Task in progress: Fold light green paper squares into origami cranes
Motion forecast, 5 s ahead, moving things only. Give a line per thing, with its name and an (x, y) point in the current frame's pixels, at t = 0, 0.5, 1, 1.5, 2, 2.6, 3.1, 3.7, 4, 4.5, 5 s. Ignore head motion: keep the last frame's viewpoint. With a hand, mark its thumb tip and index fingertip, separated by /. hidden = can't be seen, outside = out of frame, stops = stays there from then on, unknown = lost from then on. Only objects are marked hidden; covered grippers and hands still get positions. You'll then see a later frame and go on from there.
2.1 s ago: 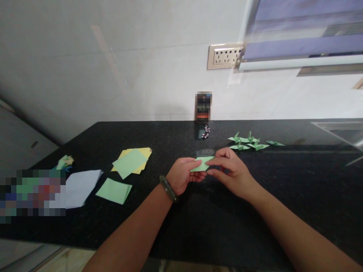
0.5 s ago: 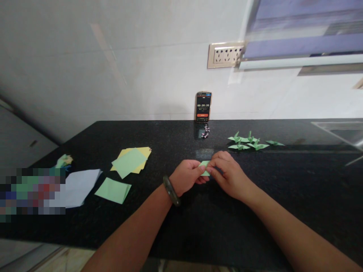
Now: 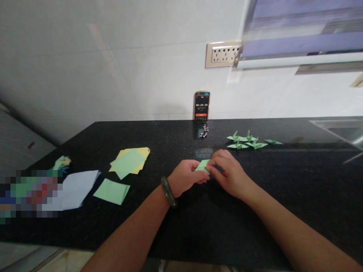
light green folded origami paper: (202, 165) (202, 164) (202, 164) (203, 164) (206, 160) (207, 163) (207, 163) (210, 162) (207, 162) (208, 163) (208, 165)
left hand: (211, 174)/(210, 175) (210, 172)/(208, 172) (210, 171)/(209, 174) (211, 170)/(209, 174) (211, 167)/(209, 172) (212, 169)/(210, 175) (212, 169)/(209, 175) (211, 165)/(211, 171) (209, 163)/(204, 172) (207, 159)/(210, 161) (211, 166)/(209, 166)
right hand: (209, 167)/(208, 170) (211, 165)/(207, 167) (211, 165)/(210, 169) (210, 165)/(210, 169) (206, 166)/(208, 167) (210, 161)/(215, 171) (209, 164)/(214, 170) (210, 164)/(218, 170) (213, 160)/(207, 155) (211, 161)/(213, 162) (209, 164)/(212, 166)

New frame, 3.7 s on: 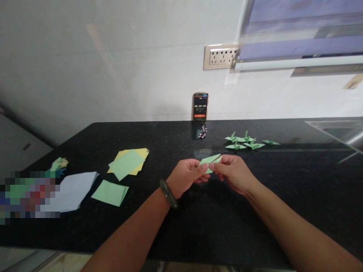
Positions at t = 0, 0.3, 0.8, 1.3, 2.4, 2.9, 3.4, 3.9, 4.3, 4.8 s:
light green folded origami paper: (209, 162) (206, 163) (206, 164) (207, 166) (206, 173) (206, 174) (209, 172) (207, 171) (207, 172) (208, 174)
left hand: (210, 165)/(209, 172) (207, 164)/(203, 172) (205, 159)/(208, 161) (209, 167)/(208, 166) (206, 168)/(209, 171) (205, 168)/(211, 172) (209, 166)/(208, 170) (207, 166)/(207, 169) (208, 166)/(207, 171) (211, 169)/(206, 172)
right hand: (208, 164)/(217, 171) (211, 160)/(206, 156) (210, 161)/(212, 163) (208, 165)/(210, 167) (214, 170)/(206, 171) (216, 172)/(209, 173) (215, 164)/(209, 164) (209, 166)/(209, 172) (209, 167)/(210, 174) (210, 168)/(212, 174)

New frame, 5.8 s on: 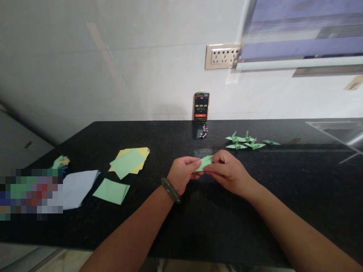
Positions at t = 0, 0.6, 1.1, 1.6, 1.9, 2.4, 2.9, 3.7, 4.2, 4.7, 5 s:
left hand: (203, 162)/(203, 162) (207, 165)/(207, 166) (201, 161)/(202, 158) (206, 163)/(203, 159) (208, 166)/(206, 160) (210, 168)/(208, 161) (212, 168)/(209, 159) (211, 167)/(210, 158) (211, 167)/(210, 159) (212, 177)/(213, 159) (214, 171)/(211, 160)
right hand: (211, 170)/(204, 171) (208, 169)/(205, 173) (206, 165)/(215, 154) (205, 168)/(205, 166) (206, 165)/(208, 167) (206, 165)/(210, 167) (210, 160)/(214, 168) (209, 160)/(215, 169) (209, 161)/(212, 168) (210, 161)/(216, 166) (210, 162)/(218, 167)

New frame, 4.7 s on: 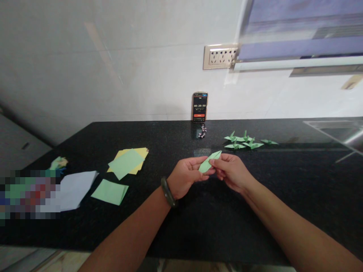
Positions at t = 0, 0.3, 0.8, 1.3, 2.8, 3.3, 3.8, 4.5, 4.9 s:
left hand: (210, 177)/(211, 158) (212, 171)/(210, 159) (212, 169)/(208, 174) (210, 166)/(209, 172) (206, 164)/(204, 164) stops
right hand: (209, 161)/(214, 166) (208, 162)/(216, 167) (206, 164)/(213, 170) (211, 156)/(214, 169) (206, 162)/(209, 164) (207, 164)/(209, 165) (207, 164)/(207, 166) (207, 163)/(207, 162) (209, 163)/(209, 166)

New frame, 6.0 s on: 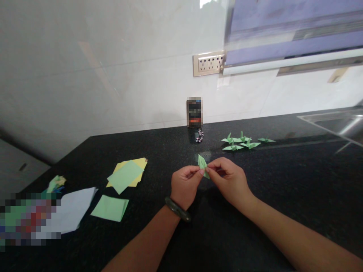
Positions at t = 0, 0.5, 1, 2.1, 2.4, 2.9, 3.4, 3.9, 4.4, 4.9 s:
light green folded origami paper: (203, 165) (203, 164) (203, 164) (203, 163) (202, 164) (202, 166) (206, 167) (210, 167) (211, 168) (206, 168)

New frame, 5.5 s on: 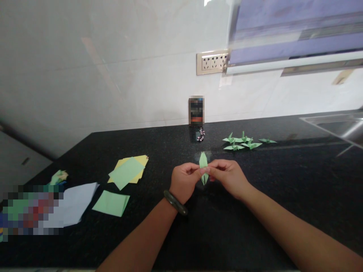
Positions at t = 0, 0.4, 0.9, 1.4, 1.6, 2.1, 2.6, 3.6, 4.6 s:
light green folded origami paper: (204, 167) (202, 167) (202, 167) (199, 165) (197, 164) (198, 163) (200, 164) (199, 163) (195, 162)
left hand: (207, 169)/(205, 171) (204, 166)/(202, 170) (206, 169)/(205, 173) (203, 166)/(203, 166) (201, 165)/(203, 167) (204, 168)/(204, 169) (204, 168)/(205, 172) (205, 170)/(205, 174) (198, 161)/(200, 167)

